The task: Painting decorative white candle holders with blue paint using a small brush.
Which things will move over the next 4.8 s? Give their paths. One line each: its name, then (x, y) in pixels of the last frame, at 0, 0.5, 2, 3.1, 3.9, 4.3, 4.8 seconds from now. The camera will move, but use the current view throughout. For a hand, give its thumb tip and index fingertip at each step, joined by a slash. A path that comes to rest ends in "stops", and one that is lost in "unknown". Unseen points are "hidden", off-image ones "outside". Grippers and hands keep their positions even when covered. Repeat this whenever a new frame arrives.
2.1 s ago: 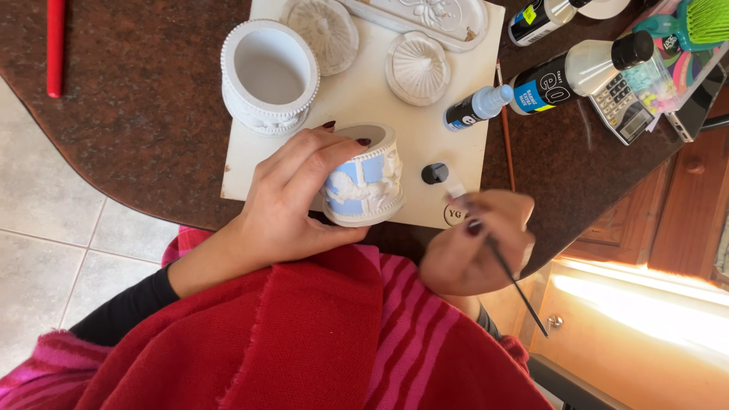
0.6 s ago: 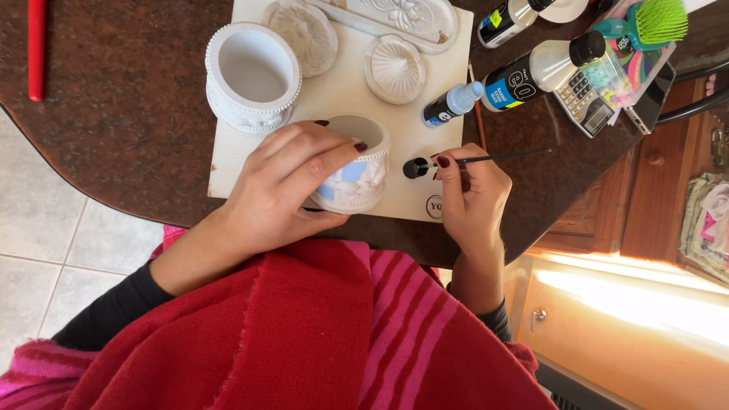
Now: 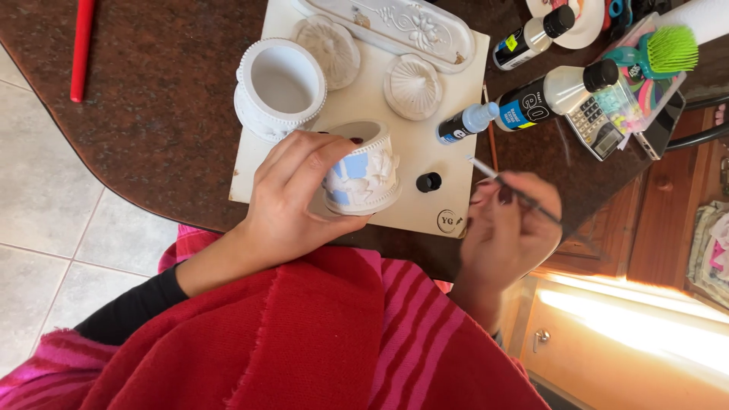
thin black paintbrush: (526, 199) (440, 231) (436, 236) (443, 233) (483, 198) (464, 218) (460, 221)
left hand: (363, 207)/(352, 146) (364, 209)/(348, 156) stops
right hand: (501, 188)/(508, 179) (406, 196)/(418, 199) (394, 195)/(405, 196) (398, 194)/(411, 195) (445, 185)/(462, 182) (410, 188)/(428, 186) (409, 188)/(425, 189)

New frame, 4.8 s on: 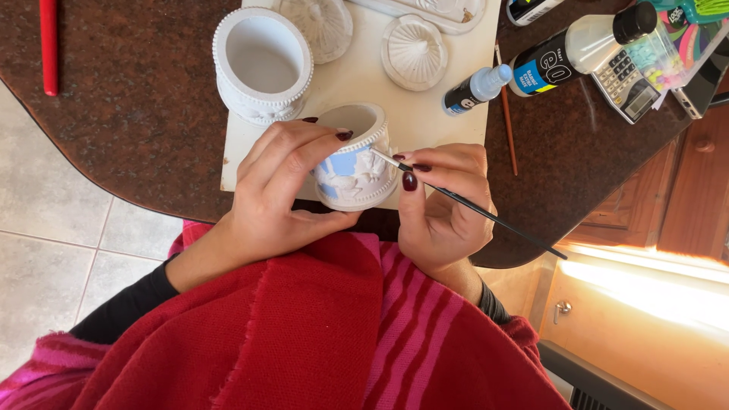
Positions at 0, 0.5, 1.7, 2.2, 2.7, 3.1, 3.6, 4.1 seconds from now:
thin black paintbrush: (467, 203) (472, 199) (476, 193) (476, 191) (565, 187) (514, 160) (531, 164) (473, 210)
right hand: (408, 166)/(425, 167) (411, 163)/(429, 163) (418, 161)/(432, 161) (422, 160)/(438, 158) (538, 166)/(548, 163) (470, 149)/(470, 153) (503, 155)/(498, 153) (438, 184)/(445, 179)

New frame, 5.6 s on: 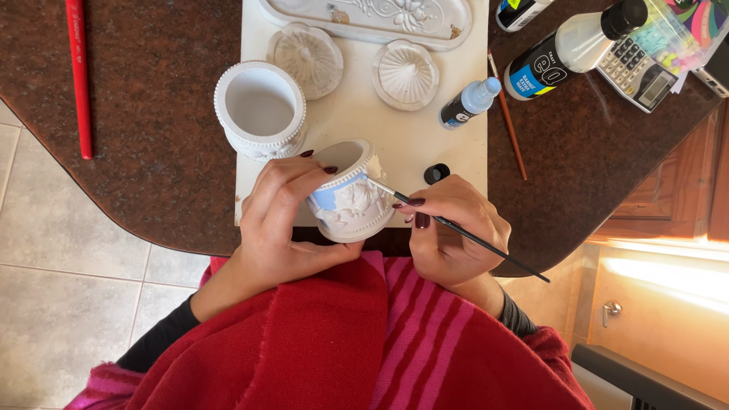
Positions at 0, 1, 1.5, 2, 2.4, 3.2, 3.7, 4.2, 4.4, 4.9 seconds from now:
thin black paintbrush: (456, 228) (458, 231) (458, 232) (481, 215) (511, 154) (567, 197) (443, 267) (436, 265) (436, 268) (430, 275)
right hand: (421, 200)/(420, 195) (424, 206)/(423, 201) (422, 208)/(425, 204) (457, 199)/(456, 192) (471, 159)/(469, 159) (549, 185)/(549, 177) (409, 230)/(397, 218) (401, 227)/(390, 217) (400, 228)/(389, 219) (389, 232)/(382, 223)

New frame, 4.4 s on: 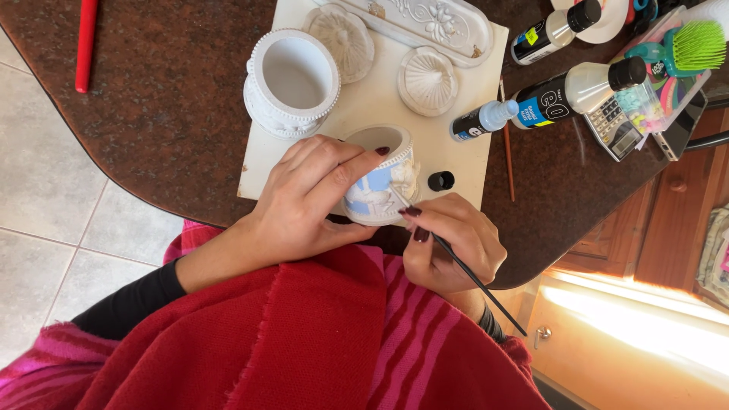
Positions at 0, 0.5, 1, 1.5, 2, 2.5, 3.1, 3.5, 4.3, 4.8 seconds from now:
white and blue embossed candle holder: (379, 177) (380, 177) (379, 176) (382, 176) (391, 173) (412, 165) (441, 165) (408, 136) (407, 152) (409, 152)
thin black paintbrush: (458, 261) (452, 267) (454, 257) (459, 254) (475, 230) (484, 198) (603, 155) (593, 219) (531, 273) (512, 274)
left hand: (372, 223)/(376, 157) (376, 219)/(378, 158) (374, 220)/(378, 156) (372, 224)/(379, 156) (384, 215)/(369, 158) (381, 237)/(368, 118) (376, 161)/(424, 156) (351, 169)/(369, 160) (353, 178)/(382, 158) (356, 182)/(386, 160)
right hand: (425, 219)/(421, 208) (415, 222)/(415, 211) (420, 220)/(418, 206) (426, 215)/(424, 203) (434, 208)/(484, 160) (421, 218)/(469, 132) (534, 178)/(568, 57) (569, 211)/(549, 184) (485, 236)/(492, 233) (464, 225)/(482, 229)

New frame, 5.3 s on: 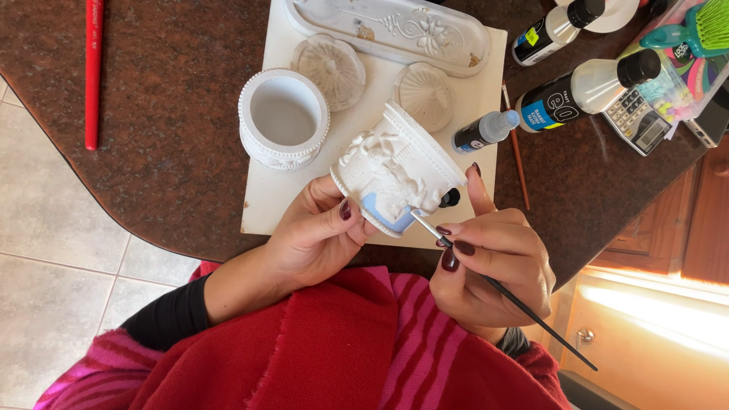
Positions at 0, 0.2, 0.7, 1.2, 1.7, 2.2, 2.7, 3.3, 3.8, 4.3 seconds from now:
left hand: (349, 205)/(379, 180) (349, 205)/(376, 181) (349, 205)/(376, 183) (347, 205)/(368, 190) (347, 204)/(371, 182) (347, 204)/(372, 180) (347, 204)/(376, 178) (346, 205)/(365, 190) (347, 207)/(374, 181) (349, 206)/(374, 180)

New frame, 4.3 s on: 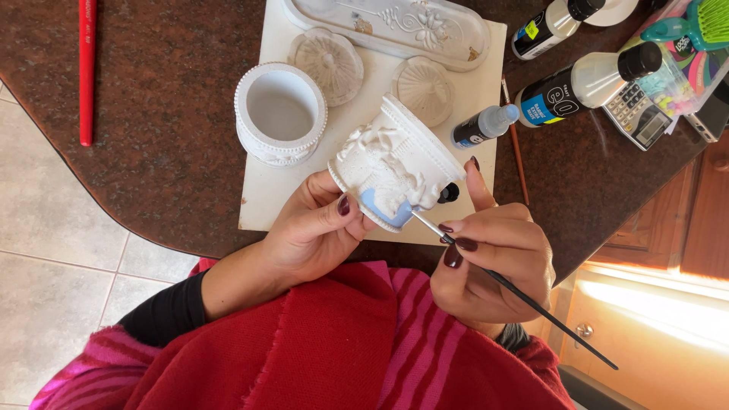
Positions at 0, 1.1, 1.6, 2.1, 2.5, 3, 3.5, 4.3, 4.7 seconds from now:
white and blue embossed candle holder: (394, 165) (392, 152) (383, 157) (382, 159) (376, 152) stops
thin black paintbrush: (511, 288) (563, 288) (555, 289) (504, 290) (489, 280) (485, 276) stops
left hand: (348, 202)/(373, 176) (313, 155)/(364, 136) (322, 184)/(371, 151) (335, 203)/(352, 197) (336, 198)/(349, 202) (337, 198)/(351, 196) (338, 198)/(349, 198) (340, 199)/(353, 194) (339, 198)/(357, 187)
right hand: (451, 240)/(468, 238) (542, 263)/(556, 257) (526, 258)/(547, 255) (457, 240)/(476, 240) (444, 228)/(462, 228) (438, 217)/(452, 220) (436, 219)/(452, 220) stops

